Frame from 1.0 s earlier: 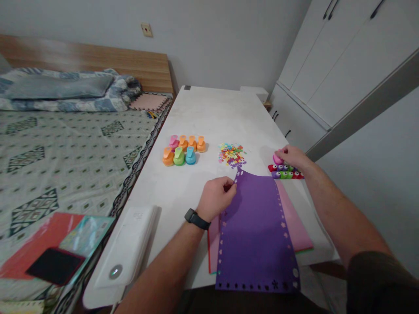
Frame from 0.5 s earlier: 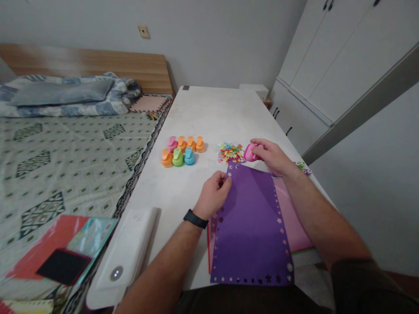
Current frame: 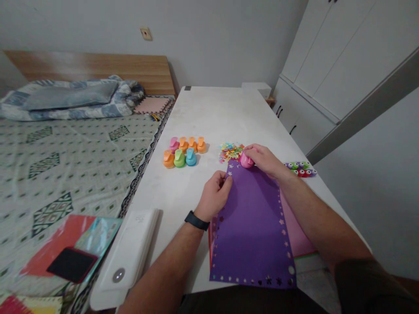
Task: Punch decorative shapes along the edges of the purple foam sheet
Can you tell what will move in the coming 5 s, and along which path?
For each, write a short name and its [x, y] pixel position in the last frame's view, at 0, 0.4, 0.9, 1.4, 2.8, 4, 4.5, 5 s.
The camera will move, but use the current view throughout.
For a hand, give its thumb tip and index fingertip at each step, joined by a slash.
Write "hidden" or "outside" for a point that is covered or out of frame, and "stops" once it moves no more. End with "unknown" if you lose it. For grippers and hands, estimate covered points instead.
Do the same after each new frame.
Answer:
pink craft punch: [247, 160] [247, 165] [245, 166] [245, 168] [244, 170] [257, 154] stops
left hand: [232, 178]/[231, 182] [232, 178]/[231, 182] [233, 177]/[231, 183] [233, 178]/[230, 183] [233, 178]/[230, 184] [234, 180]/[230, 186] [231, 178]/[228, 185] [238, 183]/[235, 190]
right hand: [246, 153]/[242, 154] [244, 155]/[244, 162] [241, 155]/[243, 163] [239, 158]/[241, 163] [242, 157]/[243, 165] [257, 142]/[256, 150] [255, 143]/[257, 150] [256, 142]/[259, 146]

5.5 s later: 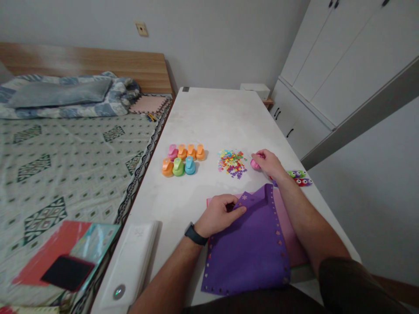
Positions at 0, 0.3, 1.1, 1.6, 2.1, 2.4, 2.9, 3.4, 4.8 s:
pink craft punch: [255, 163] [253, 161] [255, 164] [257, 163] [255, 163] [245, 164] [248, 164] [250, 164] [249, 158]
left hand: [246, 208]/[239, 215] [245, 208]/[239, 215] [246, 208]/[239, 215] [245, 209]/[237, 215] [246, 209]/[237, 215] [246, 209]/[236, 215] [246, 209]/[237, 215] [246, 209]/[238, 216] [240, 200]/[232, 207]
right hand: [253, 155]/[256, 156] [253, 153]/[254, 155] [251, 154]/[245, 159] [252, 154]/[248, 159] [252, 151]/[250, 159] [244, 154]/[248, 160] [249, 151]/[252, 158] [252, 150]/[255, 157] [252, 147]/[253, 153]

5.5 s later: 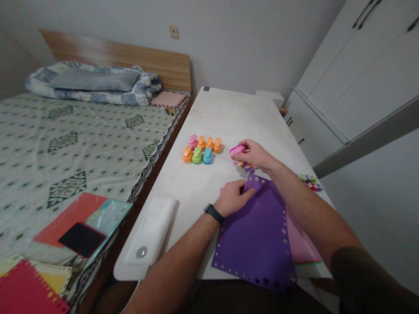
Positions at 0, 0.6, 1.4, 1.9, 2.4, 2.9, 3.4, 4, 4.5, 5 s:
pink craft punch: [238, 152] [217, 159] [216, 157] stops
small red craft punch: hidden hidden [285, 177] [285, 176] [285, 176] [281, 168] [269, 175] [271, 169] [270, 172] [272, 173]
right hand: [232, 157]/[237, 149] [215, 161]/[218, 159] [214, 154]/[217, 149] [228, 146]/[232, 141] [286, 173]/[287, 169] [282, 167]/[281, 167] [269, 174]/[269, 172] [273, 168]/[272, 169] [272, 173]/[273, 173] [270, 176]/[268, 168]

